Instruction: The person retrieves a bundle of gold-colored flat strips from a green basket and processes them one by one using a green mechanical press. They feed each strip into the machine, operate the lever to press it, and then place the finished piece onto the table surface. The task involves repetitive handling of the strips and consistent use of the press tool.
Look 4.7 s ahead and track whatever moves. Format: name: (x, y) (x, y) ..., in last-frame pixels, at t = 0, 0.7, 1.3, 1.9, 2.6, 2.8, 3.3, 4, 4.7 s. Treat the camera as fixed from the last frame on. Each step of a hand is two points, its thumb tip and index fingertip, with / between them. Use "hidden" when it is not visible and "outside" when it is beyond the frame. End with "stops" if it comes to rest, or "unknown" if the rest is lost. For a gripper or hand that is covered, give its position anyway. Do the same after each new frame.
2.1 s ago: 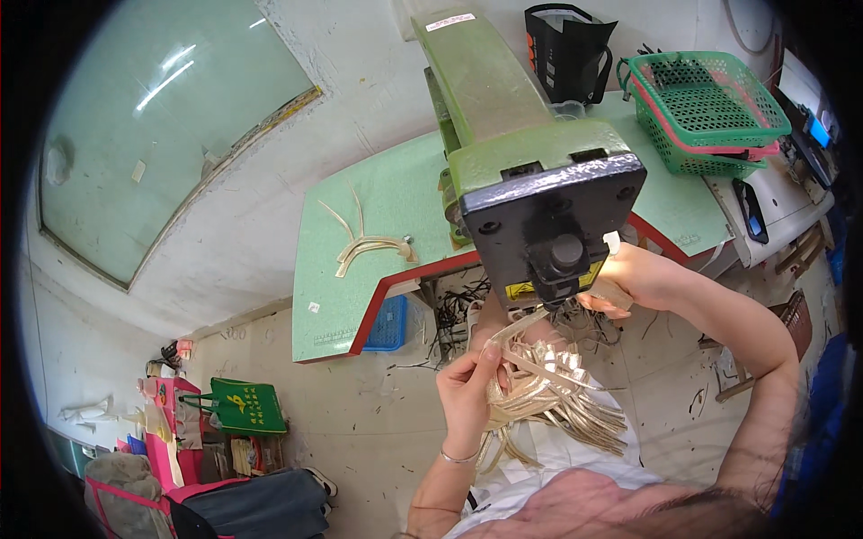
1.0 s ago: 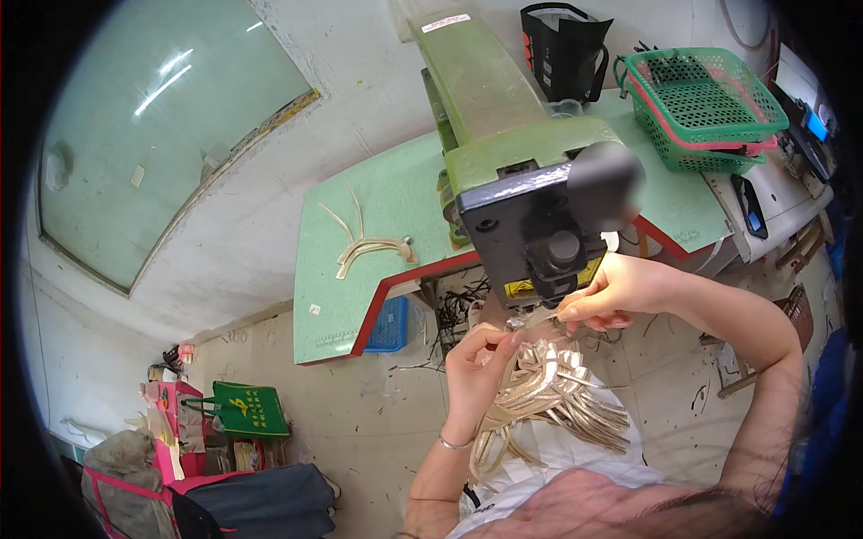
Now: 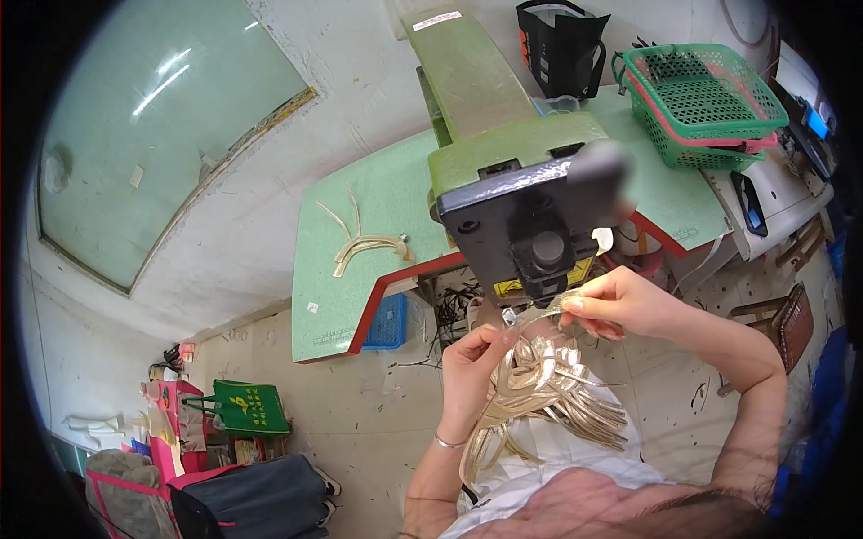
gold branched strap piece: (542, 314) (361, 238) stops
gold branched strap piece: hidden hidden hidden (518, 407) (576, 300) (569, 300) (515, 322) (518, 319) (535, 346)
left hand: (508, 336)/(513, 345) (355, 225)/(349, 236) (474, 371)/(467, 354) (506, 410)/(498, 411) (544, 320)/(557, 328) (534, 320)/(546, 326) (437, 311)/(451, 312) (547, 322)/(558, 323) (524, 342)/(536, 343)
right hand: (570, 305)/(569, 326) (531, 370)/(530, 375) (514, 421)/(516, 413) (528, 428)/(530, 422) (593, 296)/(601, 283) (583, 289)/(580, 274) (573, 302)/(570, 280) (555, 313)/(535, 284) (560, 369)/(541, 344)

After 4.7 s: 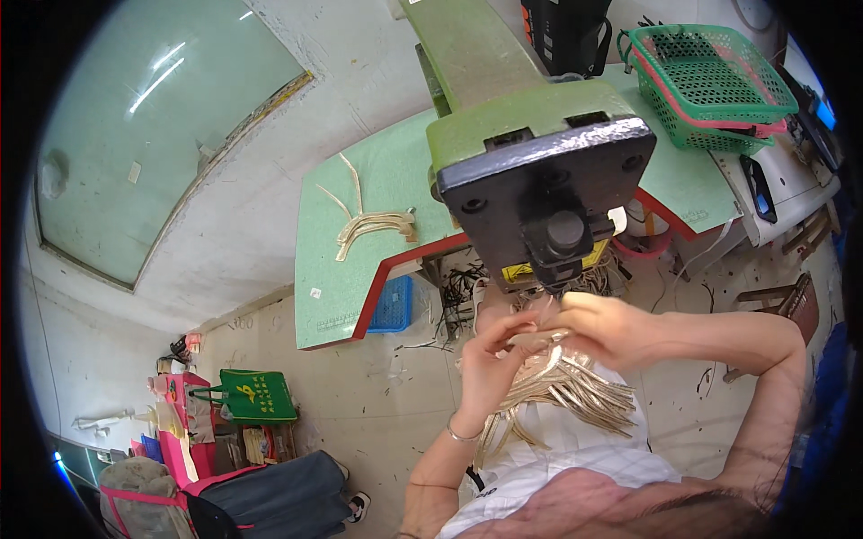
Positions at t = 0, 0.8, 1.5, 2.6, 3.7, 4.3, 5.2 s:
gold branched strap piece: (542, 331) (540, 304) (572, 284) (528, 305) (559, 294) (514, 314) (365, 223)
left hand: (531, 327)/(543, 328) (510, 325)/(527, 322) (525, 310)/(538, 321) (455, 352)/(477, 359) (525, 317)/(529, 330) (476, 345)/(488, 349) (469, 332)/(462, 320)
right hand: (569, 355)/(548, 329) (564, 292)/(567, 301) (611, 282)/(615, 284) (559, 297)/(565, 302) (587, 291)/(589, 312) (537, 305)/(542, 331) (519, 386)/(515, 373)

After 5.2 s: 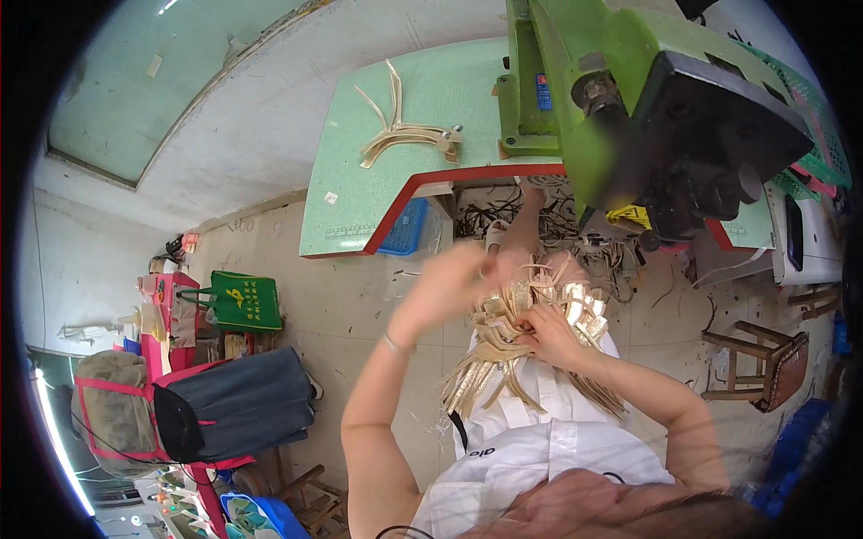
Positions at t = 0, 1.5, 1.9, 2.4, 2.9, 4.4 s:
gold branched strap piece: hidden (610, 255) (570, 256) (559, 254) (563, 259) (574, 255)
left hand: (489, 271)/(484, 258) (563, 262)/(571, 269) (475, 219)/(489, 225) (607, 269)/(615, 263) (533, 266)/(545, 277) (529, 274)/(543, 286)
right hand: (522, 341)/(521, 326) (640, 237)/(631, 214) (637, 249)/(631, 220) (616, 260)/(599, 217) (611, 267)/(600, 233) (605, 258)/(601, 259)

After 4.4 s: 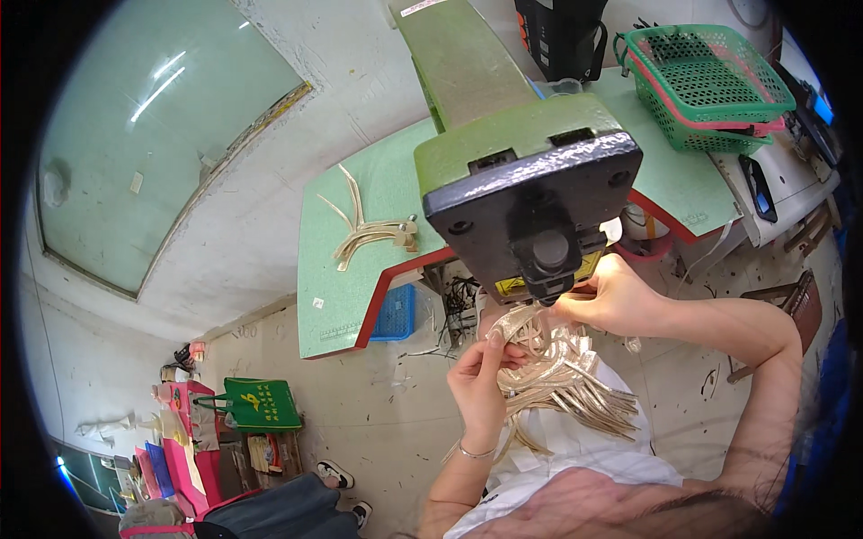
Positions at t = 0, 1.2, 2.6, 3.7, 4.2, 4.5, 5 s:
gold branched strap piece: (529, 311) (568, 291) (544, 306) (540, 309) (525, 318) (531, 314) (513, 326)
left hand: (494, 339)/(510, 345) (526, 317)/(534, 331) (494, 342)/(496, 337) (534, 317)/(548, 330) (520, 321)/(550, 337) (514, 330)/(547, 340) (491, 361)/(520, 362)
right hand: (553, 306)/(554, 307) (606, 310)/(609, 296) (574, 289)/(580, 303) (571, 306)/(566, 299) (568, 307)/(571, 284) (588, 300)/(583, 303) (553, 315)/(548, 314)

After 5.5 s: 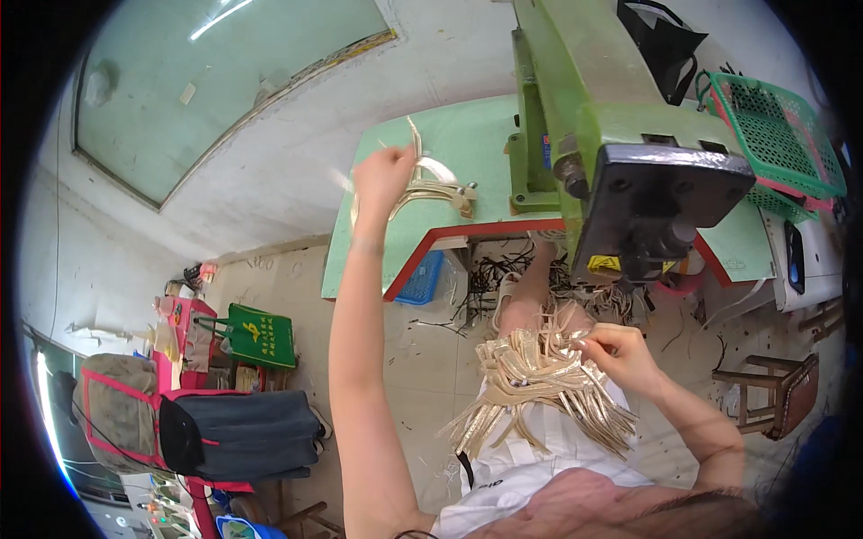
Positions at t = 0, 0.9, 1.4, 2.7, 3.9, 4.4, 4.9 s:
gold branched strap piece: (415, 163) (429, 187) stops
gold branched strap piece: hidden (532, 372) (625, 302) (567, 298) (613, 302) (599, 302) (594, 300)
left hand: (410, 146)/(406, 165) (525, 366)/(522, 359) (594, 316)/(600, 337) (599, 309)/(607, 310) (591, 319)/(602, 324) (567, 319)/(581, 326) (570, 304)/(567, 308)
right hand: (584, 346)/(583, 350) (547, 381)/(549, 372) (650, 292)/(651, 281) (614, 305)/(595, 259) (643, 308)/(640, 304) (630, 304)/(626, 321) (603, 297)/(611, 275)

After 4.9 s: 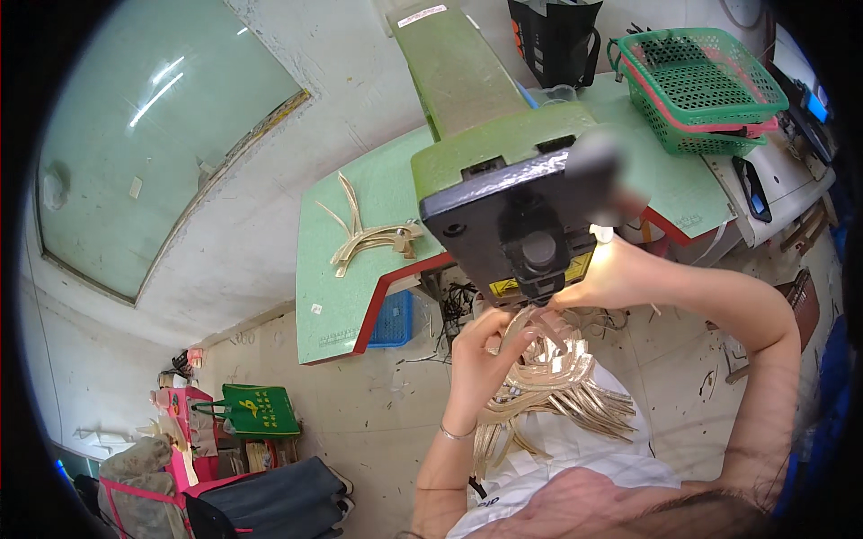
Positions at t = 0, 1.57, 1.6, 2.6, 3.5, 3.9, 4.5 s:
gold branched strap piece: (539, 309) (538, 308) (538, 307) (540, 303) (536, 312) (538, 309) (513, 327)
left hand: (517, 319)/(517, 322) (498, 336)/(497, 332) (503, 335)/(500, 328) (532, 319)/(537, 329) (517, 325)/(540, 326) (507, 335)/(534, 332) (488, 358)/(507, 358)
right hand: (544, 305)/(551, 279) (566, 264)/(583, 294) (566, 265)/(581, 295) (556, 293)/(556, 277) (572, 299)/(576, 279) (580, 291)/(581, 303) (549, 309)/(547, 308)

